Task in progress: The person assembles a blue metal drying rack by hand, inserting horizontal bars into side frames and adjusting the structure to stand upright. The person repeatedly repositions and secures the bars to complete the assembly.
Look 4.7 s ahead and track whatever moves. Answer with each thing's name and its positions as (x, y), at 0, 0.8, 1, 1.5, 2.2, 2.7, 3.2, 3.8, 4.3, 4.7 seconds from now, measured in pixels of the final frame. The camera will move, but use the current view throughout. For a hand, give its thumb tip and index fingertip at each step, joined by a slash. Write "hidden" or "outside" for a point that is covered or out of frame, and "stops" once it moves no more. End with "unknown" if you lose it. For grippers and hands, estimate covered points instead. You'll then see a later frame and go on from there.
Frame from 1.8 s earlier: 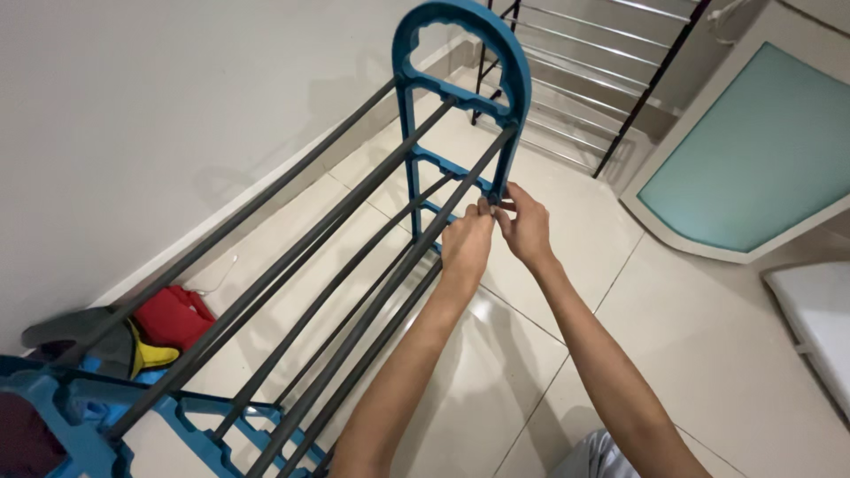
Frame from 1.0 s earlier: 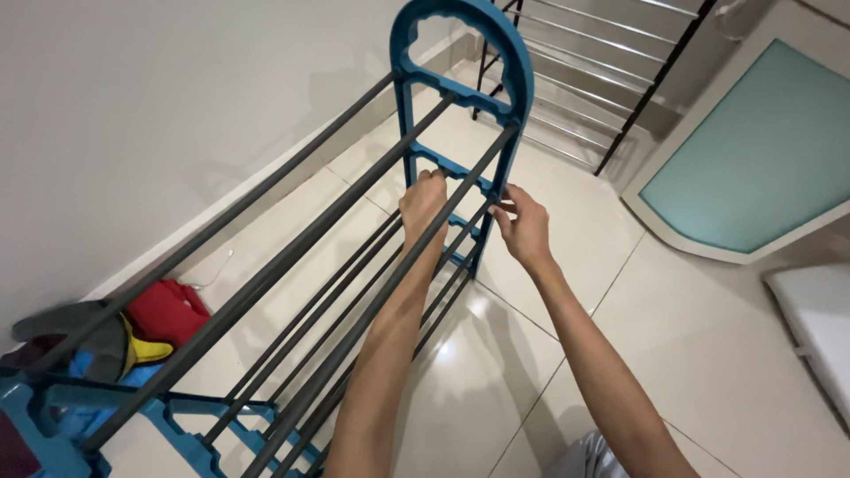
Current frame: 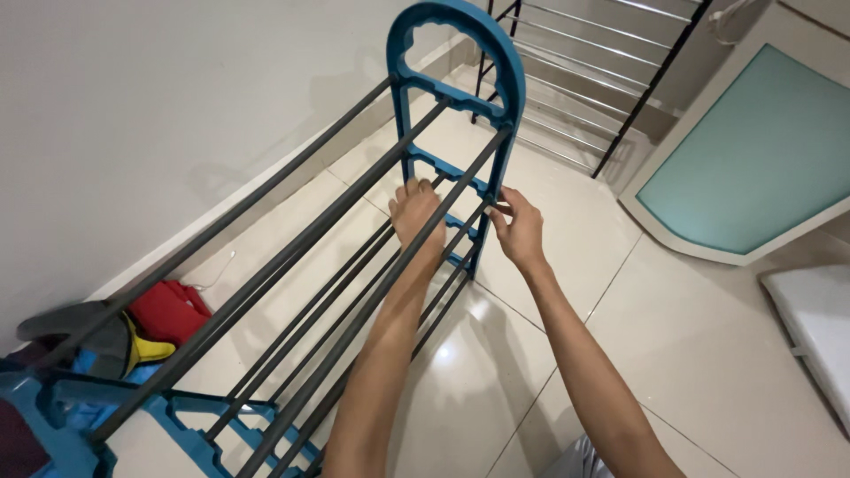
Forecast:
blue rack with dark bars: (292, 297) (294, 302) (306, 292) (328, 267) (313, 269) (346, 264) (345, 276) (416, 294) (381, 325) (383, 292)
left hand: (430, 196)/(426, 185) (463, 230)/(464, 224) (456, 237)/(457, 243) (459, 251)/(446, 252) (363, 292)/(354, 312) (355, 296)/(343, 310) (250, 289)/(252, 306) (308, 294)/(307, 306) (165, 306)/(157, 283) (97, 215)/(16, 180)
right hand: (490, 207)/(495, 183) (486, 210)/(491, 189) (484, 208)/(490, 189) (500, 227)/(509, 210) (389, 276)/(408, 288) (385, 301)/(405, 316) (251, 324)/(262, 315) (319, 333)/(319, 315) (180, 343)/(161, 326) (158, 260)/(160, 233)

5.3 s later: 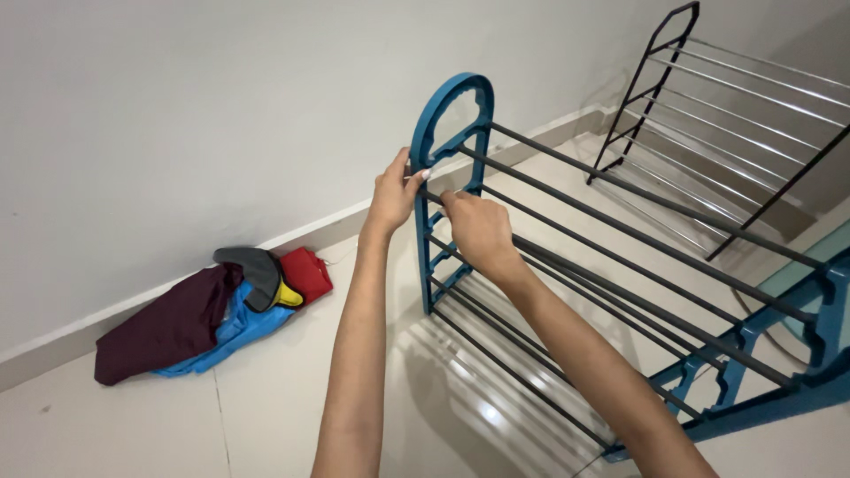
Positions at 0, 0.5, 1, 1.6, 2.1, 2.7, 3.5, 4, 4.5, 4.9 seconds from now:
blue rack with dark bars: (604, 281) (601, 276) (597, 272) (597, 276) (596, 278) (595, 275) (591, 272) (550, 218) (511, 231) (514, 232)
left hand: (427, 170)/(417, 148) (427, 167)/(428, 162) (416, 148)/(426, 161) (416, 150)/(424, 164) (414, 151)/(425, 161) (415, 153)/(429, 161) (412, 160)/(425, 161) (403, 197)/(400, 189) (351, 202)/(350, 195) (370, 213)/(358, 200)
right hand: (444, 209)/(447, 204) (451, 207)/(446, 198) (426, 194)/(433, 196) (430, 189)/(430, 151) (439, 184)/(426, 156) (435, 186)/(434, 158) (444, 191)/(440, 186) (425, 211)/(428, 201) (501, 223)/(516, 215) (617, 220)/(630, 208)

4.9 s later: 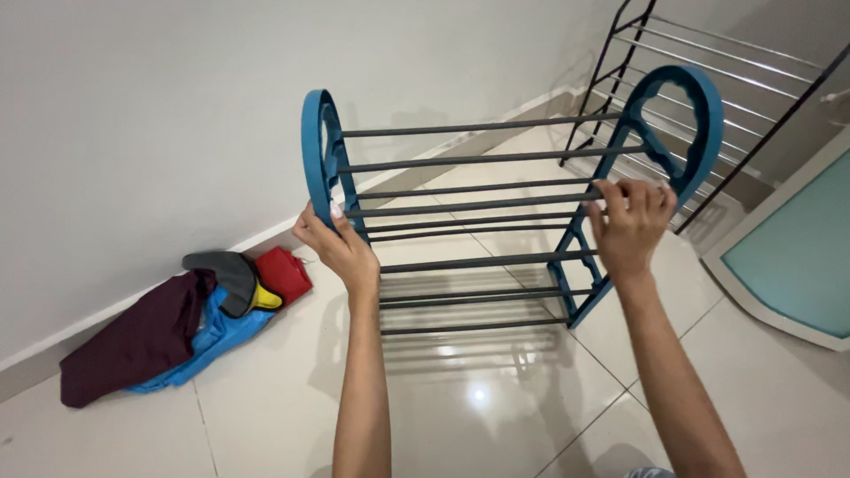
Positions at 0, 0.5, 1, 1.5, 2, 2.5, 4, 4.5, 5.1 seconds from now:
blue rack with dark bars: (485, 219) (495, 215) (495, 219) (502, 221) (497, 214) (492, 228) (481, 291) stops
left hand: (332, 211)/(319, 197) (351, 227)/(316, 207) (347, 208)/(332, 202) (344, 209)/(332, 192) (363, 252)/(341, 240) (358, 230)/(348, 227) (382, 255)/(380, 258) (378, 295)/(372, 271) (377, 289)/(370, 272)
right hand: (587, 199)/(599, 187) (646, 196)/(673, 168) (624, 200)/(722, 176) (643, 193)/(726, 167) (635, 226)/(661, 211) (638, 208)/(648, 197) (580, 237)/(589, 243) (486, 278)/(488, 265) (395, 316)/(396, 313)

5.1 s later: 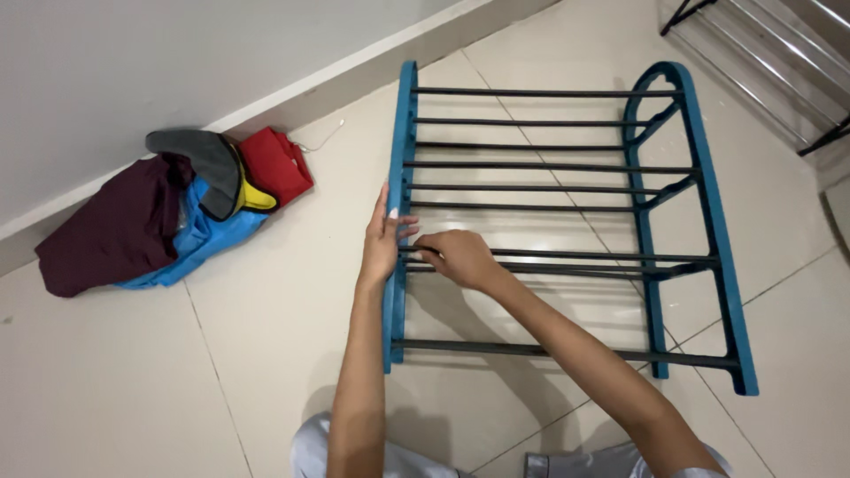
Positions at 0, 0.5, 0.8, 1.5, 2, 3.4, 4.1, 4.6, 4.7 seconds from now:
left hand: (394, 209)/(385, 182) (391, 211)/(396, 196) (392, 210)/(397, 195) (395, 212)/(400, 198) (396, 209)/(395, 193) (696, 250)/(694, 251) stops
right hand: (418, 256)/(419, 249) (413, 251)/(416, 247) (417, 252)/(418, 248) (419, 249)/(414, 242) (491, 254)/(487, 245) (717, 262)/(733, 228) stops

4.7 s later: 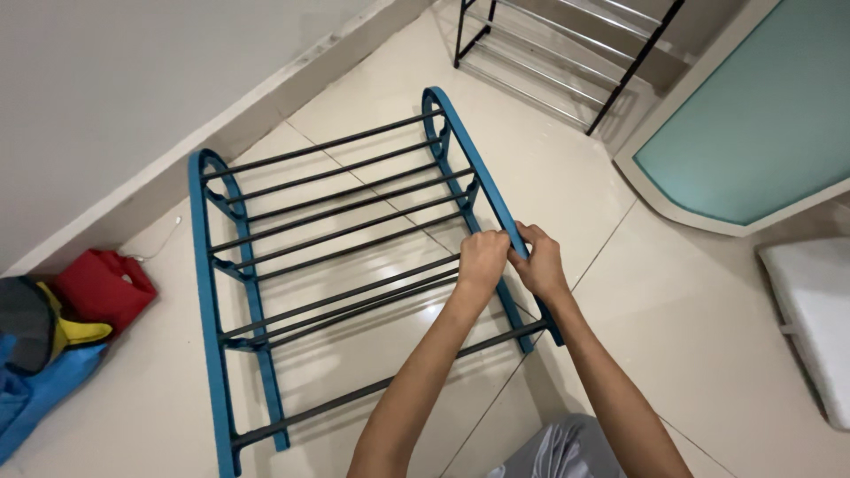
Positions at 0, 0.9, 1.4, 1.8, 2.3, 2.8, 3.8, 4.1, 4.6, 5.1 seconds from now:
blue rack with dark bars: (367, 274) (375, 269) (372, 257) stops
left hand: (500, 242)/(501, 244) (241, 249)/(246, 237) (200, 247)/(197, 229) stops
right hand: (509, 248)/(513, 221) (385, 264)/(373, 230) (232, 249)/(236, 243) (232, 247)/(232, 240) (233, 246)/(232, 239) (229, 248)/(219, 245) (236, 251)/(232, 247) (236, 250)/(233, 243) (232, 251)/(227, 246) (232, 252)/(225, 247)

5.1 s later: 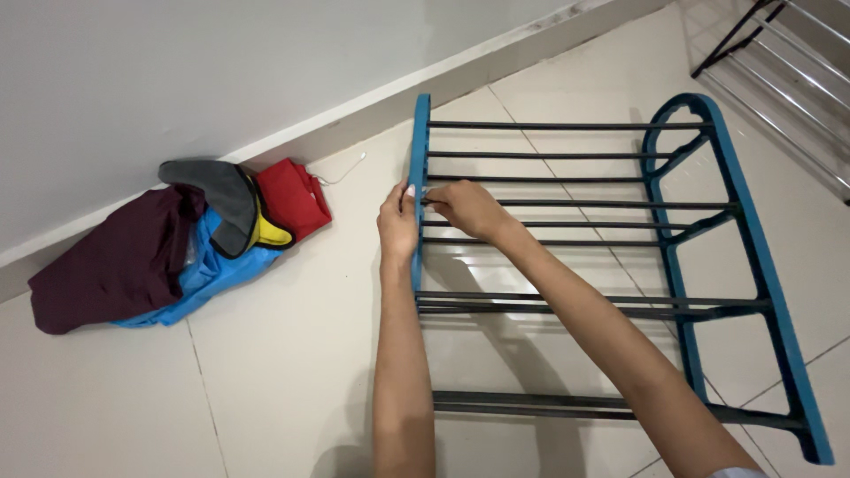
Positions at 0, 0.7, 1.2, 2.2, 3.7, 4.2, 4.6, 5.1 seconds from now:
blue rack with dark bars: (568, 264) (551, 270) (545, 288) (532, 281) (537, 281) (547, 284) (565, 281) (561, 282)
left hand: (408, 190)/(407, 177) (410, 198)/(395, 178) (426, 207)/(417, 184) (690, 224)/(688, 229) (680, 229)/(688, 223) (652, 230)/(651, 226) (543, 228)/(545, 218) (508, 228)/(512, 219)
right hand: (432, 208)/(425, 201) (619, 214)/(626, 212) (689, 231)/(742, 175) (680, 252)/(719, 185) (721, 216)/(725, 194) (690, 235)/(693, 217) (618, 248)/(620, 217) (579, 229)/(575, 218)

